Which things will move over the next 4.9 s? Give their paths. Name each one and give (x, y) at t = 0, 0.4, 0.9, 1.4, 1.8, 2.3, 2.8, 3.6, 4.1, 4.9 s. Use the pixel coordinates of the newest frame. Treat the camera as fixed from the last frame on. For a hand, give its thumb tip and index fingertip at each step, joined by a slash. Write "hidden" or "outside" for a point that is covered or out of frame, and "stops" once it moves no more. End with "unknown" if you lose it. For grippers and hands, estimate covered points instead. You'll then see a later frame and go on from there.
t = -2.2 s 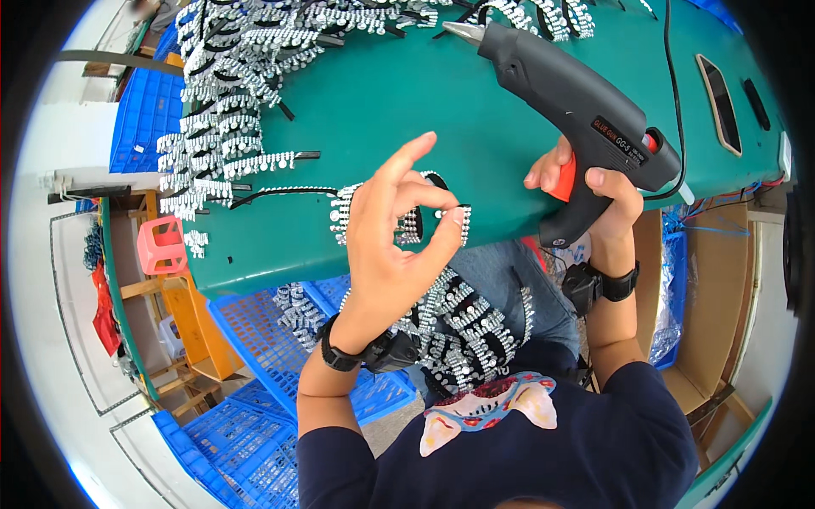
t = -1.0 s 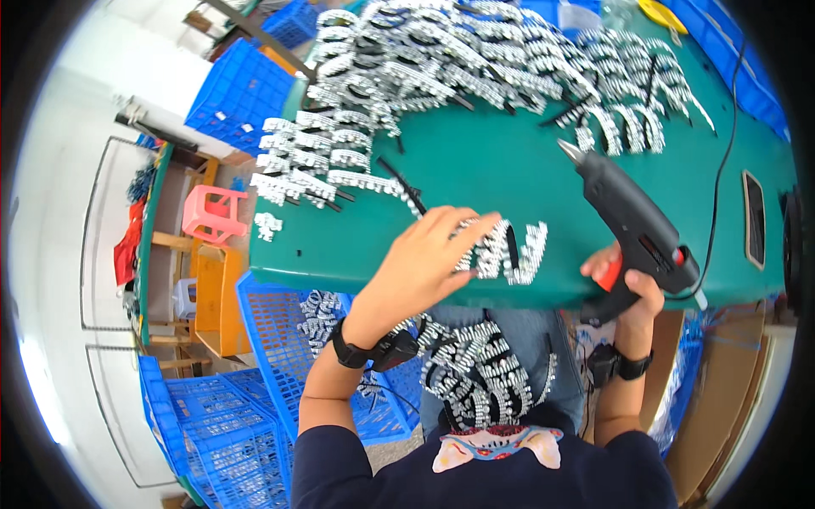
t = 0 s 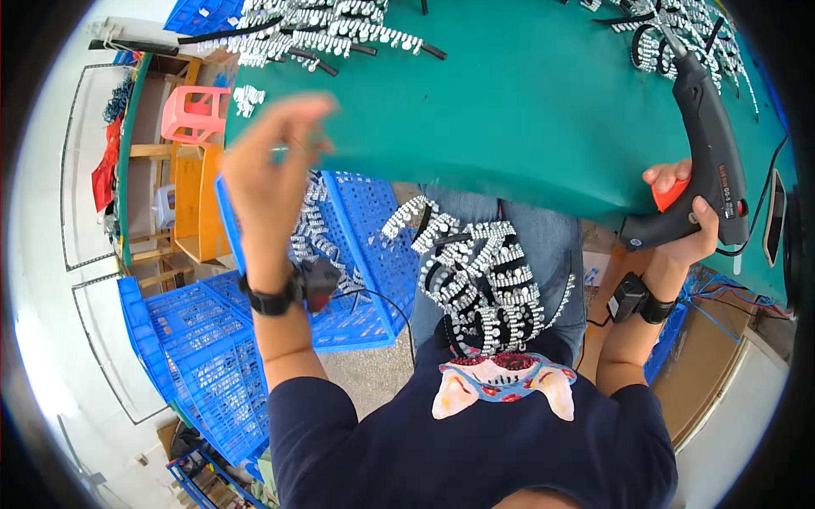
coiled black strip with white beads: (446, 239) (424, 245) (478, 258) (424, 235) (534, 62) (546, 91) (557, 56) (582, 18) (607, 65) (532, 115)
left hand: (314, 115)/(325, 104) (388, 232)/(387, 232) (439, 228)/(446, 220) (337, 181)/(353, 178) (407, 87)/(426, 71) (481, 164)/(487, 145) (522, 134)/(535, 97) (531, 133)/(552, 120) (564, 160)/(570, 142) (437, 110)/(428, 98)
right hand: (702, 205)/(684, 161) (699, 195)/(677, 158) (698, 193)/(675, 160) (705, 203)/(687, 161) (698, 206)/(676, 171) (701, 204)/(683, 168) (698, 206)/(677, 172) stops

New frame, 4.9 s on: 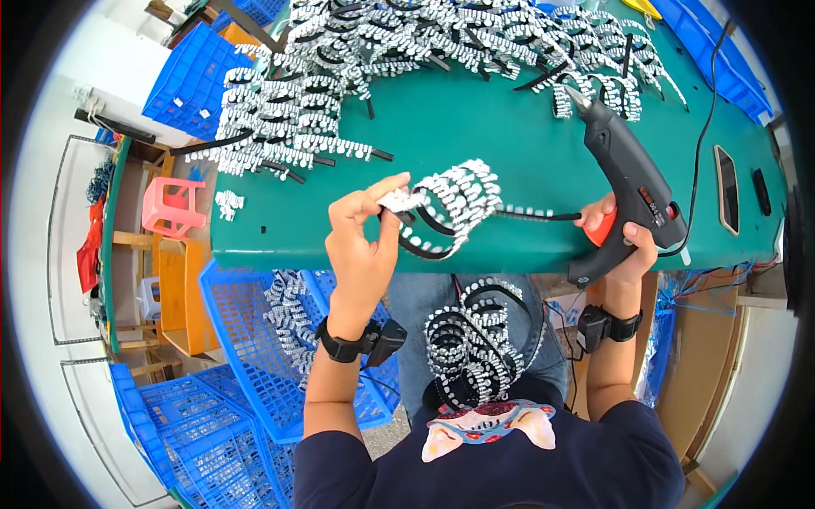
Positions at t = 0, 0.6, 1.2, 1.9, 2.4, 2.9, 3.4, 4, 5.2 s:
black hot glue gun: (633, 181) (636, 172) (609, 258) (585, 295) (590, 297) (592, 300) (589, 305) (601, 271) (595, 272)
coiled black strip with white beads: (456, 201) (382, 202) (420, 197) (415, 201) (414, 200) (413, 200) (412, 200) (416, 198) (423, 199)
left hand: (389, 205)/(379, 198) (309, 215)/(323, 203) (465, 249)/(486, 226) (474, 265)/(466, 250) (480, 265)/(466, 247) (482, 263)/(467, 247) (487, 259)/(473, 243) (469, 251)/(451, 215) (450, 240)/(451, 204)
right hand: (632, 229)/(606, 205) (638, 222)/(612, 199) (612, 306)/(592, 268) (596, 345)/(582, 318) (597, 346)/(583, 321) (592, 351)/(585, 325) (589, 350)/(588, 324) (595, 324)/(587, 271) (592, 325)/(581, 286)

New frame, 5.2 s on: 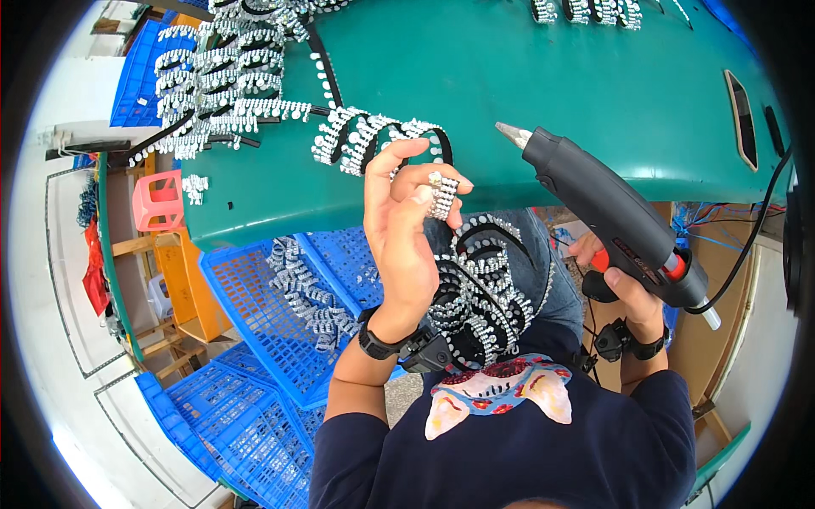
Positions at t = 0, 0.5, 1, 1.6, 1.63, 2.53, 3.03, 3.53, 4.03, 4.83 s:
black hot glue gun: (609, 210) (610, 218) (612, 220) (618, 199) (617, 200) (615, 199) (623, 186) stops
coiled black strip with white beads: (379, 140) (384, 145) (379, 139) (372, 128) (376, 130) (387, 125) stops
left hand: (419, 186)/(418, 141) (440, 189)/(441, 155) (461, 191)/(469, 188) (426, 161)/(466, 165) (418, 160)/(467, 163) (171, 229)/(217, 230) (163, 275)/(197, 266) (431, 159)/(424, 138) (380, 151)/(382, 151) (426, 151)/(425, 130)
right hand: (608, 276)/(593, 227) (611, 284)/(594, 235) (599, 268)/(590, 232) (612, 256)/(594, 212) (612, 255)/(594, 210) (614, 263)/(594, 218) (619, 253)/(602, 194) (621, 255)/(605, 196) (621, 255)/(605, 208) (620, 257)/(604, 200)

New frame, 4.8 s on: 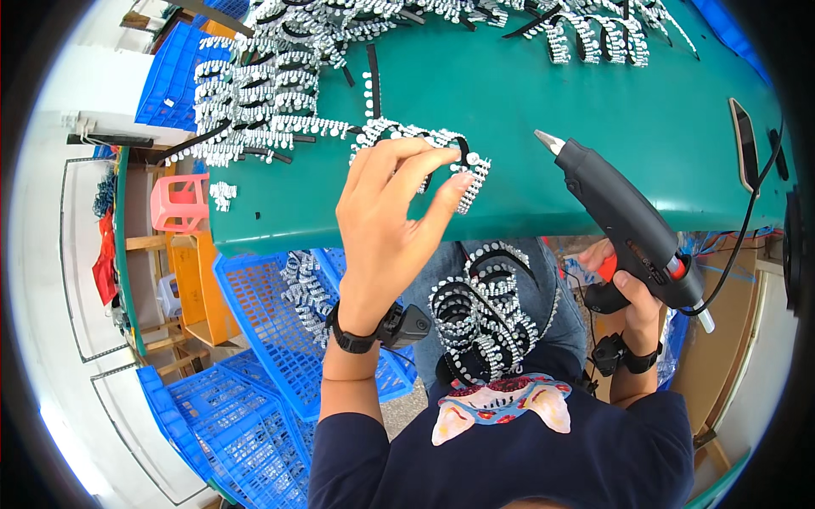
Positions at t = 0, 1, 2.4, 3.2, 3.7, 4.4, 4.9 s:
black hot glue gun: (623, 218) (624, 217) (626, 214) (626, 211) (625, 214) (621, 201) (611, 202)
coiled black strip with white beads: (420, 146) (420, 146) (417, 153) (431, 166) (430, 173) (429, 182) (427, 185)
left hand: (450, 176)/(450, 158) (231, 217)/(265, 228) (390, 93)/(370, 74) (439, 121)/(391, 45) (467, 130)/(479, 108) (474, 144)/(455, 117) (467, 144)/(461, 126)
right hand: (619, 279)/(607, 227) (621, 277)/(609, 226) (622, 272)/(611, 223) (621, 272)/(604, 239) (618, 277)/(605, 216) (617, 269)/(603, 221) (612, 262)/(602, 228)

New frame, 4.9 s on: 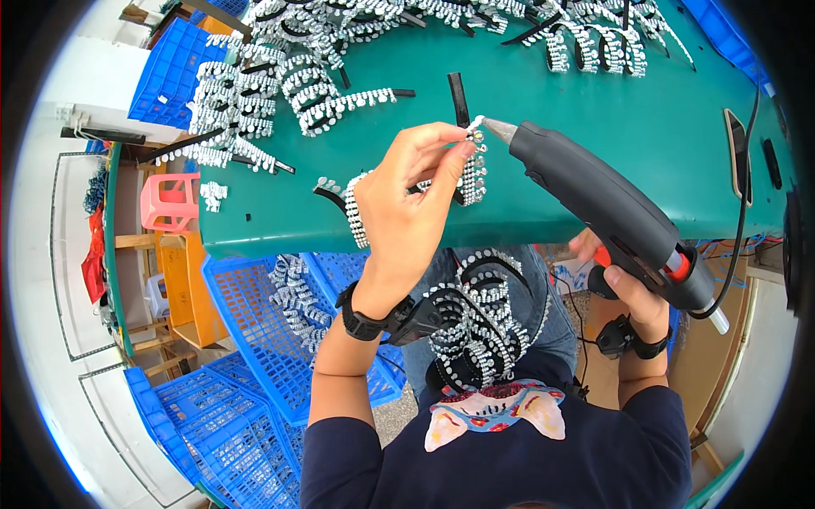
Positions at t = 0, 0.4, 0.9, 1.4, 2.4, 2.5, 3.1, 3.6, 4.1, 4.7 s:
black hot glue gun: (606, 210) (603, 212) (609, 215) (608, 218) (609, 212) (617, 190) (630, 135) stops
coiled black strip with white beads: (420, 191) (424, 196) (427, 197) (429, 195) (424, 194) (424, 191) (420, 194) (432, 198) (422, 191) (398, 218)
left hand: (463, 150)/(457, 132) (471, 156)/(450, 145) (475, 161)/(455, 151) (475, 163)/(453, 154) (473, 154)/(447, 141) (472, 151)/(446, 129) (461, 145)/(452, 134) (436, 145)/(453, 134) (475, 148)/(462, 143) (415, 248)/(407, 170)
right hand: (606, 270)/(597, 236) (605, 271)/(598, 236) (612, 281)/(608, 238) (614, 280)/(610, 244) (615, 256)/(616, 232) (610, 240)/(610, 217) (633, 192)/(601, 165) stops

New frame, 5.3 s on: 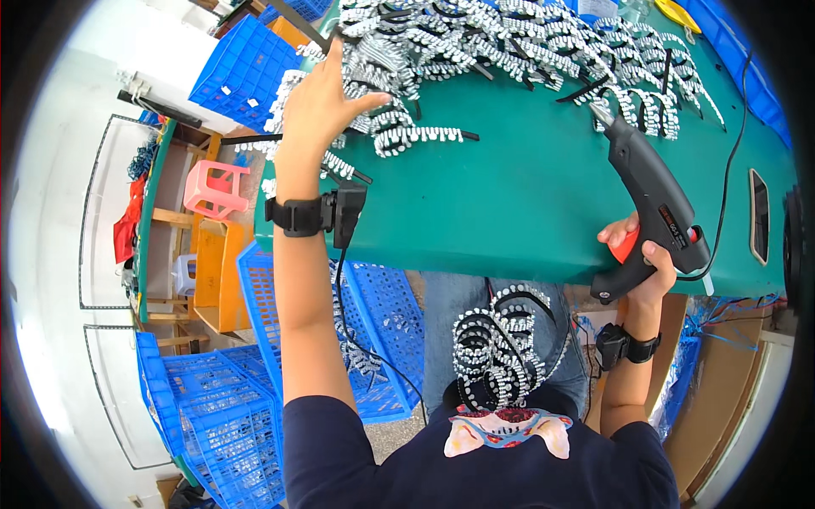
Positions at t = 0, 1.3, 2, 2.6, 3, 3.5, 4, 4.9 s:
black hot glue gun: (653, 197) (663, 194) (655, 189) (657, 193) (640, 264) (637, 280) (641, 294) (640, 305)
coiled black strip with white beads: (312, 89) (340, 110) stops
coiled black strip with white beads: (476, 344) (455, 304) (473, 198) (498, 196) (501, 216) (495, 216) (486, 221) (485, 222)
left hand: (385, 96)/(336, 42) (436, 303)/(431, 300) (443, 233)/(436, 228) (524, 189)/(508, 162) (536, 217)/(532, 208) (534, 234)/(538, 226) (533, 251)/(543, 243) (535, 252)/(546, 246)
right hand: (650, 244)/(629, 222) (658, 224)/(635, 197) (654, 240)/(631, 217) (652, 248)/(630, 222) (640, 311)/(627, 281) (636, 332)/(625, 291) (643, 344)/(636, 303) (643, 349)/(638, 329)

